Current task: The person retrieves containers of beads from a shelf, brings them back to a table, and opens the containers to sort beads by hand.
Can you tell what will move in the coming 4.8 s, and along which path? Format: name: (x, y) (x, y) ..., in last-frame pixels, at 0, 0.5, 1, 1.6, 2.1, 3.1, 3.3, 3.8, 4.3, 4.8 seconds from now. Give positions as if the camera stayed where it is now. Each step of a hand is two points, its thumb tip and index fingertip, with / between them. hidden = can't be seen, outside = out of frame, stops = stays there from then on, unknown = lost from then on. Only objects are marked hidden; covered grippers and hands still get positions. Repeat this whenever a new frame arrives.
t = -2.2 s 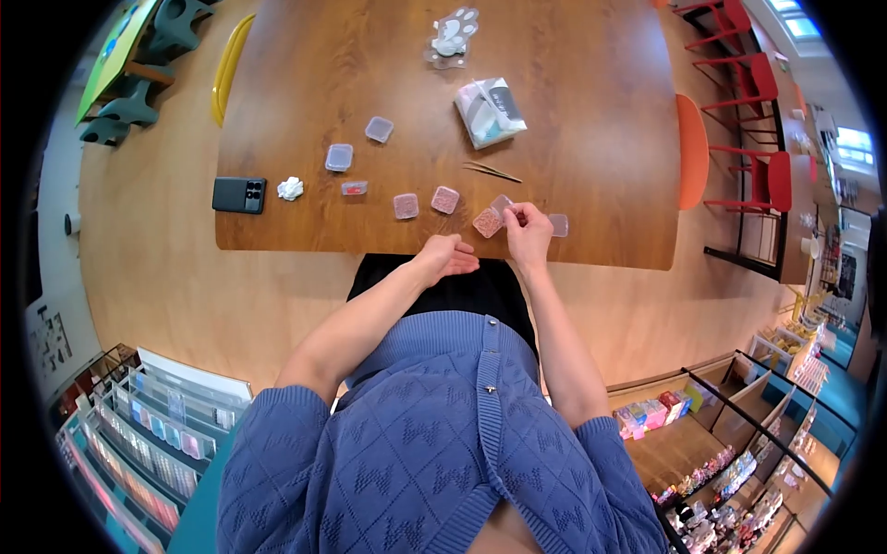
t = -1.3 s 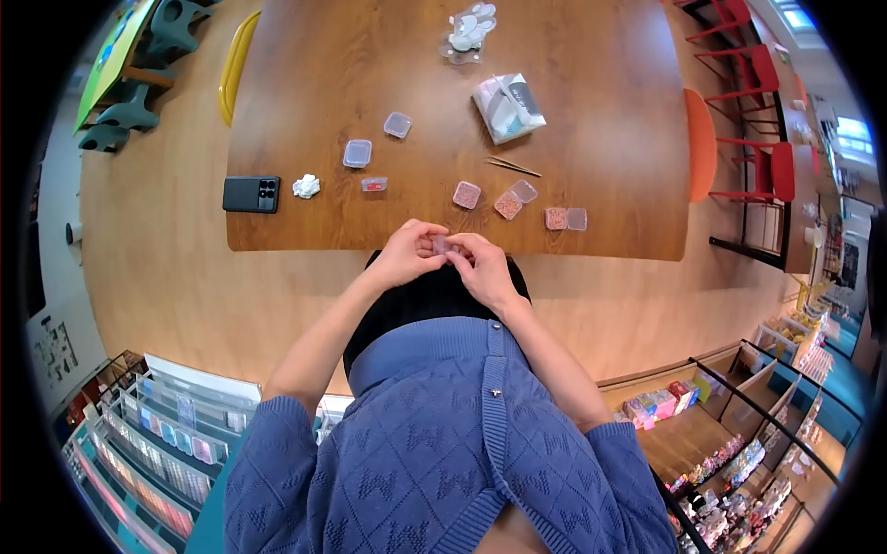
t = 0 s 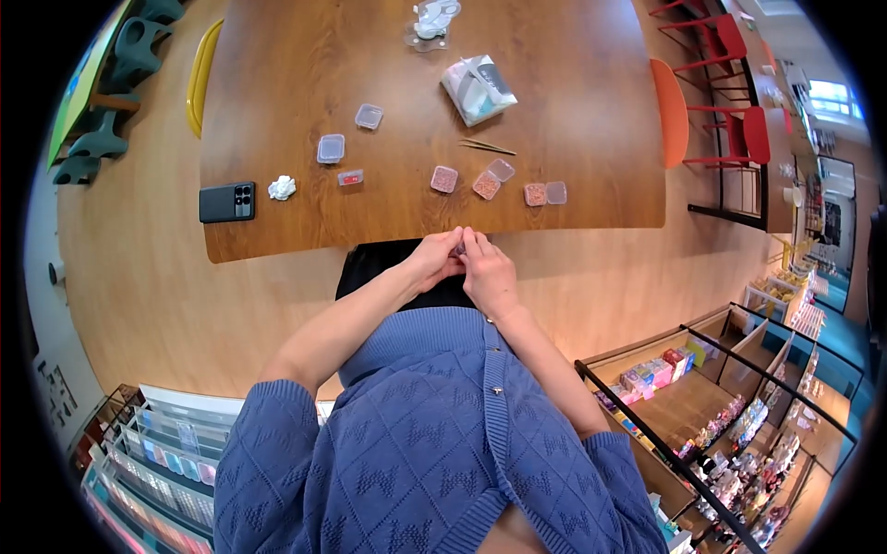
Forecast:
small clear hinged bead box: (459, 248) (484, 229) (491, 222) (496, 204) (494, 201) (493, 198) (494, 201) (505, 210) (542, 204) (543, 211)
left hand: (457, 226)/(472, 239) (474, 208)/(486, 228) (479, 197)/(492, 222) (480, 186)/(481, 203) (477, 187)/(479, 197) (477, 186)/(477, 198) (477, 189)/(476, 201) (488, 198)/(488, 207) (534, 187)/(530, 196) (532, 193)/(529, 202)
right hand: (466, 257)/(468, 230) (510, 221)/(501, 207) (501, 229)/(507, 203) (496, 208)/(514, 188) (494, 200)/(514, 184) (493, 197)/(515, 182) (493, 202)/(513, 185) (503, 213)/(525, 193) (552, 198)/(565, 199) (547, 206)/(562, 204)

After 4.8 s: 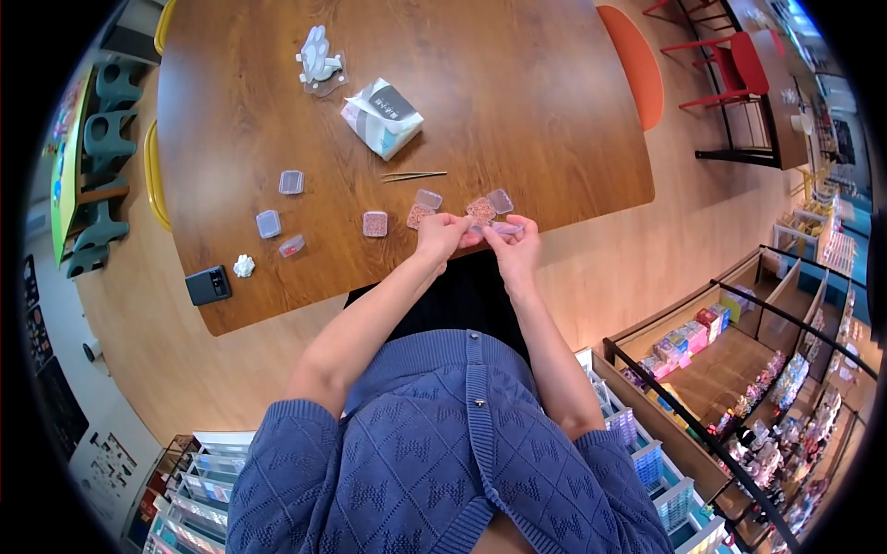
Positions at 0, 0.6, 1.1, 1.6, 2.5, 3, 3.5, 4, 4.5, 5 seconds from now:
small clear hinged bead box: (491, 227) (483, 235) (437, 240) (428, 237) (390, 264) (344, 256) stops
left hand: (470, 214)/(469, 224) (458, 229)/(458, 236) (410, 237)/(413, 245) (401, 237)/(405, 243) (374, 267)/(369, 256) (333, 264)/(326, 261) (323, 270)/(308, 266) (475, 249)/(466, 210) (490, 230)/(484, 203) (492, 226)/(483, 202)
right hand: (487, 226)/(508, 216) (476, 239)/(500, 221) (428, 243)/(451, 219) (425, 246)/(443, 217) (422, 259)/(429, 249) (506, 205)/(515, 197) (498, 208)/(500, 202) (496, 206)/(492, 204) stops

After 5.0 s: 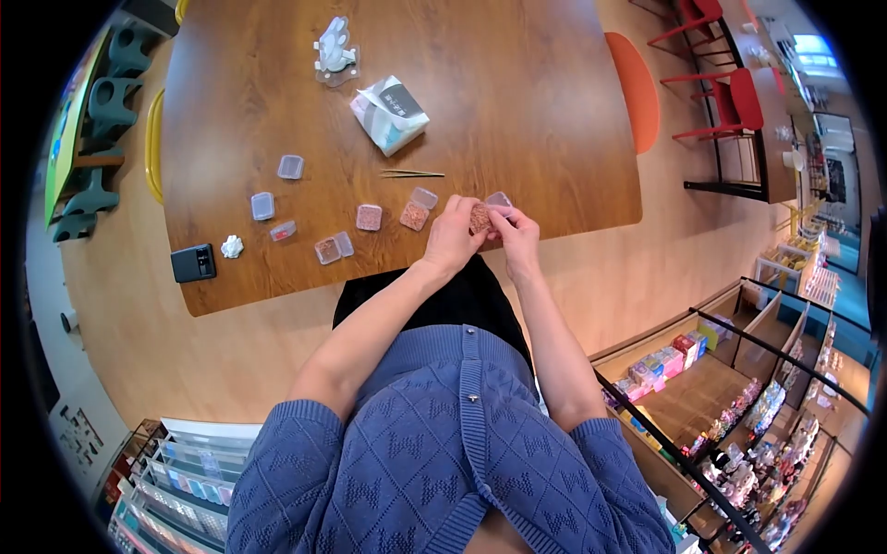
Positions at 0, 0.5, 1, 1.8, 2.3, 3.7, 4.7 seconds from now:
small clear hinged bead box: (485, 213) (476, 216) (469, 223) (482, 229) (486, 242) (487, 200) (483, 203)
small clear hinged bead box: (417, 211) (417, 211) (417, 211) (417, 211) (417, 211) (417, 211) (417, 236)
left hand: (484, 229)/(478, 205) (475, 235)/(467, 208) (470, 240)/(461, 213) (490, 246)/(484, 212) (480, 249)/(478, 235) (413, 271)/(408, 255) (394, 226)/(415, 231)
right hand: (493, 211)/(488, 208) (511, 204)/(484, 211) (505, 217)/(482, 218) (503, 224)/(490, 219) (506, 231)/(488, 231) (493, 218)/(495, 200) (437, 223)/(433, 221)

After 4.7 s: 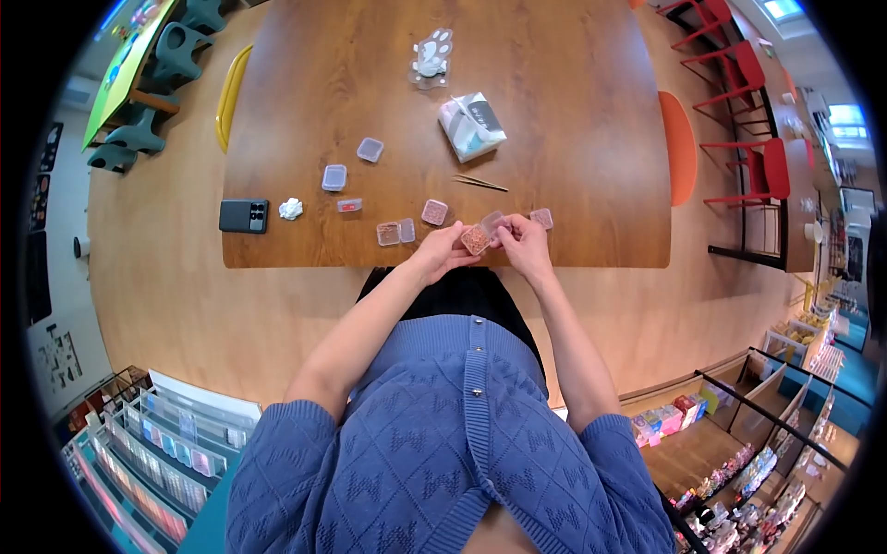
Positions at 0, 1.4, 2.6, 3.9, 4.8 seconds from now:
small clear hinged bead box: (480, 235) (550, 219) (540, 217) stops
small clear hinged bead box: (434, 212) (434, 212) (469, 257) (462, 241) (330, 239)
left hand: (460, 222)/(476, 232) (458, 244)/(463, 253) (464, 231)/(483, 236) (447, 217)/(472, 239) (307, 224)/(340, 227)
right hand: (501, 227)/(496, 224) (537, 219)/(553, 212) (467, 261)/(473, 233) (475, 211)/(471, 217) (396, 249)/(398, 224)

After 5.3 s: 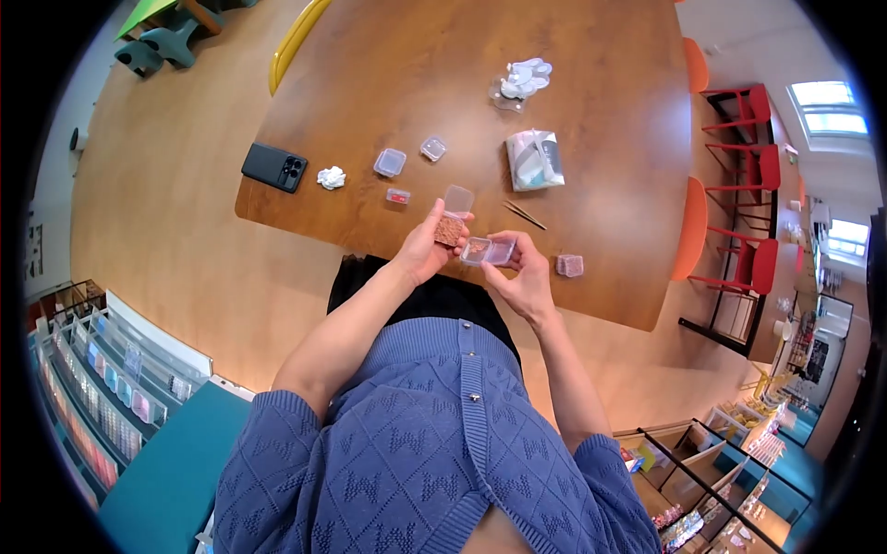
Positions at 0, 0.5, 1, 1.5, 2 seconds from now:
small clear hinged bead box: (486, 251) (490, 240) (482, 235) (526, 246) (500, 249)
small clear hinged bead box: (450, 223) (485, 231) (492, 212) (458, 224) (464, 240)
left hand: (436, 199)/(469, 216) (469, 207)/(494, 228) (472, 208)/(494, 232) (445, 194)/(481, 215) (451, 207)/(483, 229)
right hand: (484, 263)/(497, 238) (488, 236)/(497, 220) (479, 214)/(499, 212) (519, 253)/(533, 233) (506, 262)/(521, 230)

